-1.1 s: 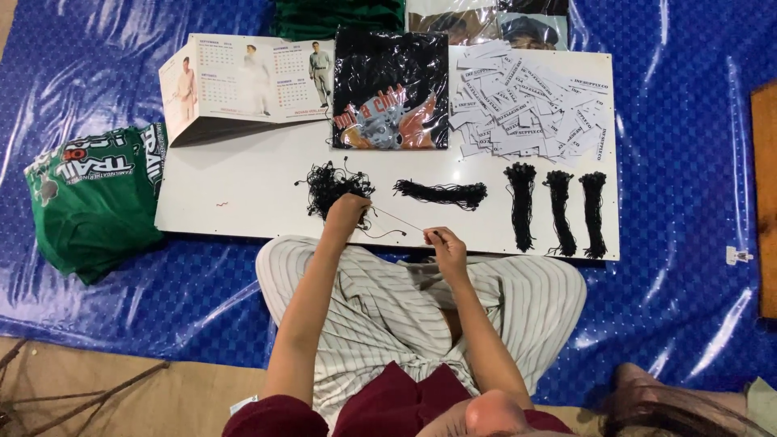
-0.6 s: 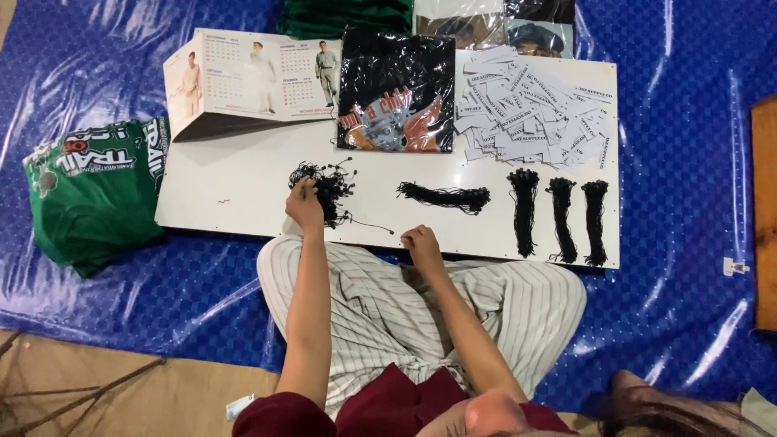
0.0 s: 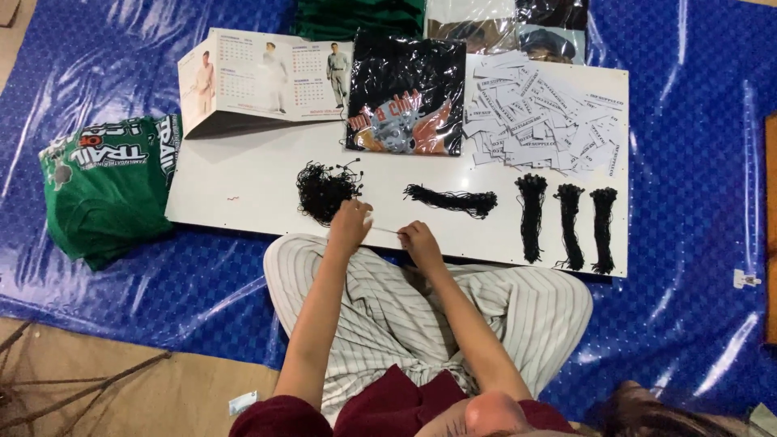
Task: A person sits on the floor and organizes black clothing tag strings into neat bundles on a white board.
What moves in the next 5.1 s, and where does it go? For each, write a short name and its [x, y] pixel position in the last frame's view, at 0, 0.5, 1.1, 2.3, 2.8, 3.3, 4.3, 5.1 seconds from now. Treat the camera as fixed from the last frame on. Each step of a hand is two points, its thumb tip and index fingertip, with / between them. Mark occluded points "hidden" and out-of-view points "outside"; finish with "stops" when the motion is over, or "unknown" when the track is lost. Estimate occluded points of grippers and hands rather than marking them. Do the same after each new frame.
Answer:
tangled pile of black tag strings: [327, 192] [327, 192] [327, 192] [327, 192] [327, 192] [327, 192] [327, 192] [361, 202]
single black tag string: [385, 229] [423, 236] [432, 235] [449, 204] hidden hidden hidden hidden
left hand: [370, 223]/[369, 212] [379, 224]/[377, 225] [401, 231]/[398, 229] [412, 204]/[407, 197] [370, 206]/[370, 197] [366, 217]/[369, 216] [422, 238]/[423, 233] [372, 218]/[369, 204]
right hand: [399, 233]/[401, 234] [450, 244]/[455, 244] [465, 239]/[467, 239] [485, 213]/[486, 211] [485, 211]/[485, 209] [484, 215]/[484, 209] [415, 253]/[413, 246] [418, 244]/[415, 236]

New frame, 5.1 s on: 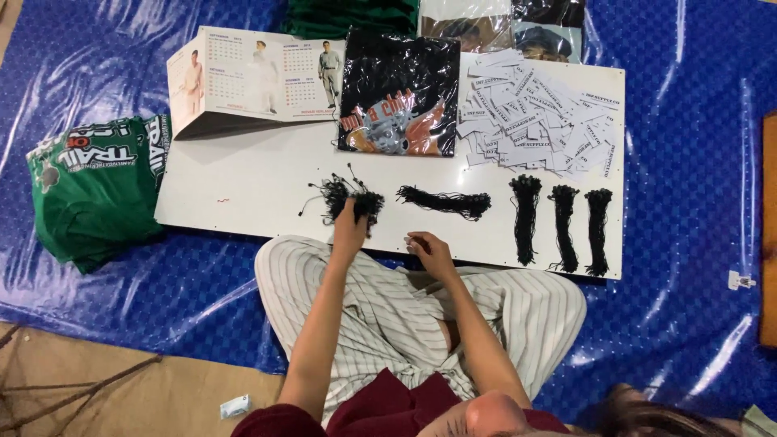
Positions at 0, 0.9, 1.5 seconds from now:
left hand: [363, 217]/[360, 203] [372, 229]/[378, 209] [378, 241]/[391, 226]

